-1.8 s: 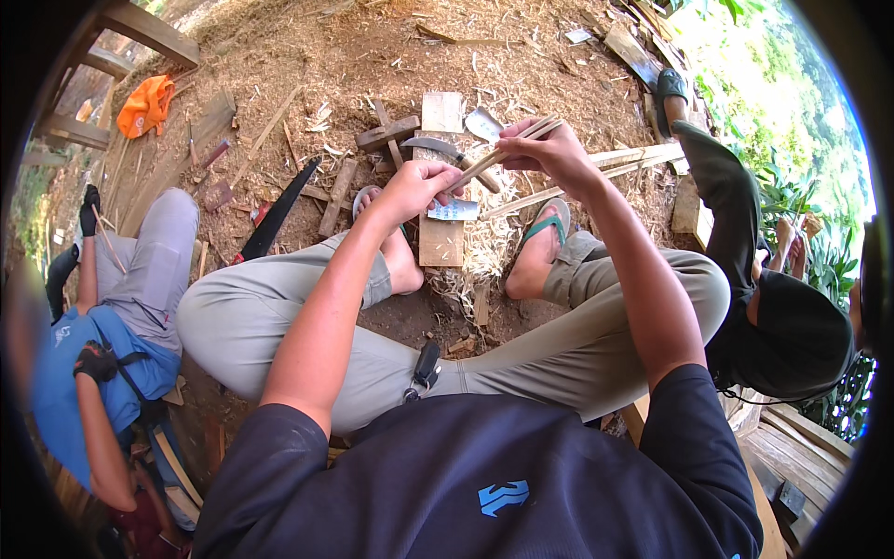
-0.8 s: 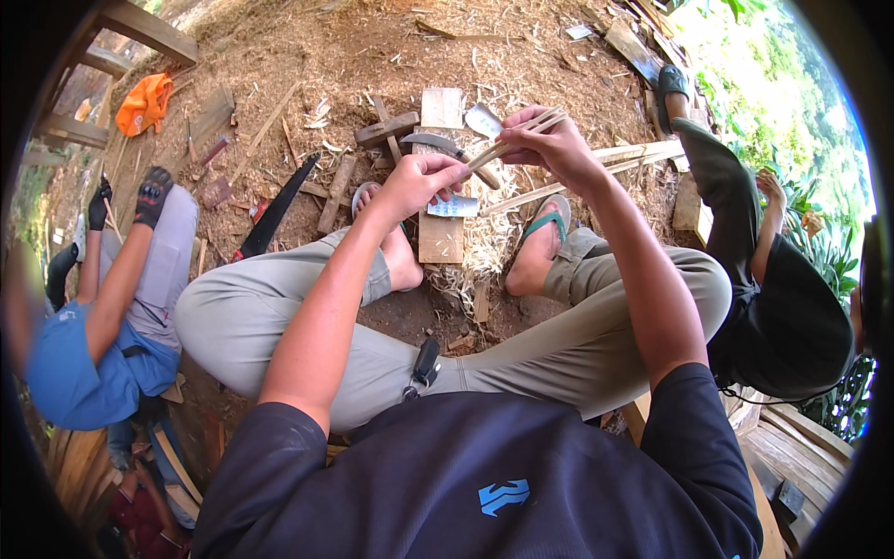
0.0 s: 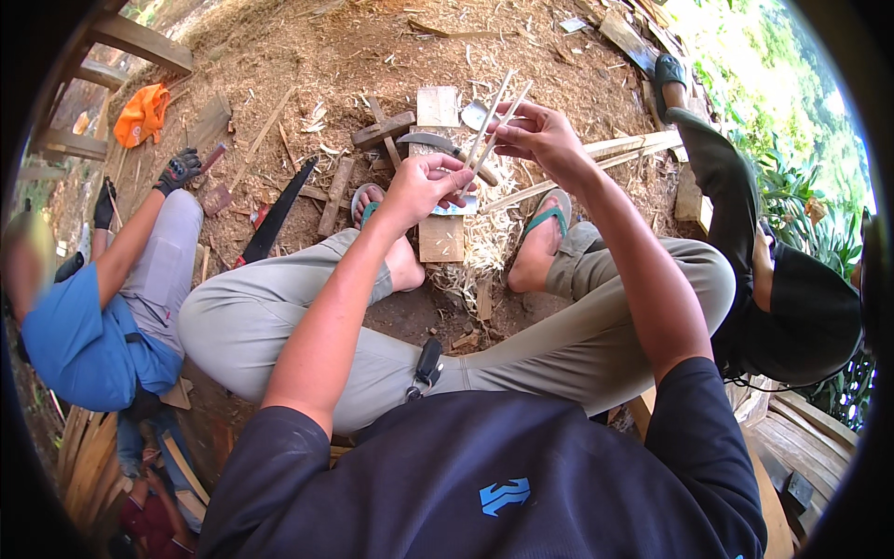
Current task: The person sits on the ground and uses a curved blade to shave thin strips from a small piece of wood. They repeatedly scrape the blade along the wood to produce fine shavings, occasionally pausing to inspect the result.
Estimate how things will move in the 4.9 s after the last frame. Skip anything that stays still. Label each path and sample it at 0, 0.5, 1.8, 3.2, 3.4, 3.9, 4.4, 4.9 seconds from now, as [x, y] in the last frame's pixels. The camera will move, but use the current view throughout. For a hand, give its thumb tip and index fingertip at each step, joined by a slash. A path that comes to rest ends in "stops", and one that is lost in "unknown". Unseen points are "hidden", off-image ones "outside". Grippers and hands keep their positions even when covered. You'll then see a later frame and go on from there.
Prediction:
thin wooden stick: [483, 129] [483, 130] [439, 153] [443, 221] stops
thin wooden stick: [497, 131] [494, 130] [522, 141] [503, 156] [489, 155] [450, 143] [435, 157] [434, 166]
curved knife with wooden handle: [453, 148] [453, 148] [453, 148] [453, 148] [453, 148] [453, 148] [448, 147] [539, 129]
left hand: [472, 171]/[470, 173] [471, 177]/[466, 176] [443, 181]/[439, 183] [409, 194]/[402, 179] [438, 161]/[446, 163] [444, 164]/[450, 178] [427, 178]/[430, 194] [433, 179]/[436, 190]
right hand: [500, 124]/[494, 111] [497, 124]/[492, 117] [520, 108]/[512, 116] [501, 124]/[502, 125] [495, 132]/[495, 134] [490, 168]/[496, 152] [470, 170]/[477, 155] [546, 145]/[555, 148]

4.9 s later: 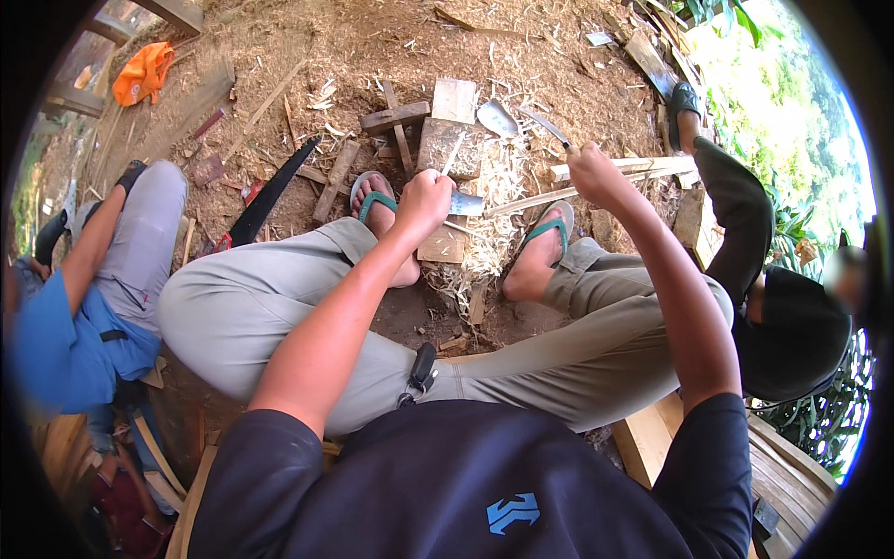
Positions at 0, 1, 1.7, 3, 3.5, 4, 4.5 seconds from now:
curved knife with wooden handle: [564, 141] [493, 190] [498, 201] [494, 177] [497, 193] [495, 186] [490, 197]
right hand: [569, 159]/[576, 162] [495, 195]/[511, 213] [496, 225]/[501, 230] [492, 200]/[490, 201] [504, 224]/[505, 222] [501, 219]/[499, 216] [498, 228]/[498, 223]

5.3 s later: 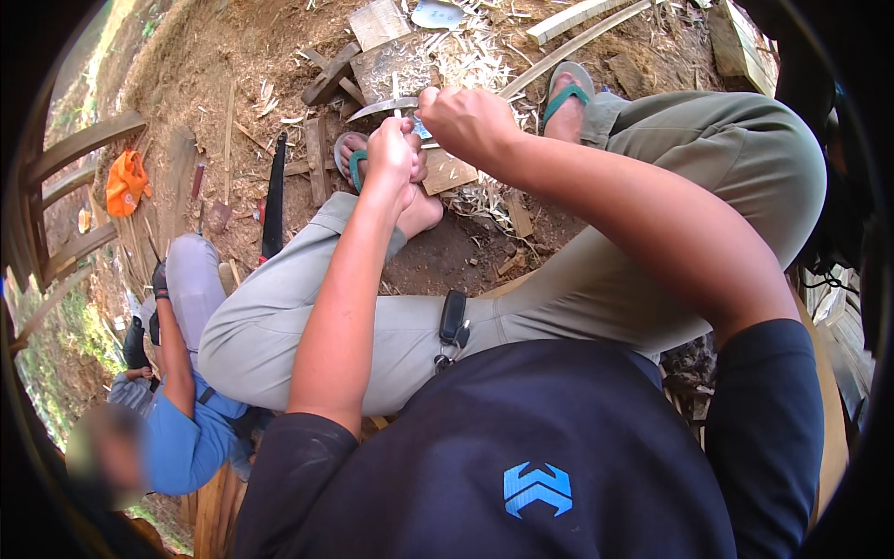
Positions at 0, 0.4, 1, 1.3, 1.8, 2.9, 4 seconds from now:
curved knife with wooden handle: [415, 102] [445, 81] [440, 93] [439, 96] [438, 92] [446, 86] [445, 100]
right hand: [438, 110]/[446, 108] [467, 104]/[467, 105] [472, 114]/[474, 115] [469, 114]/[472, 114] [471, 109]/[475, 111] [450, 96]/[480, 104] [488, 116]/[491, 117]

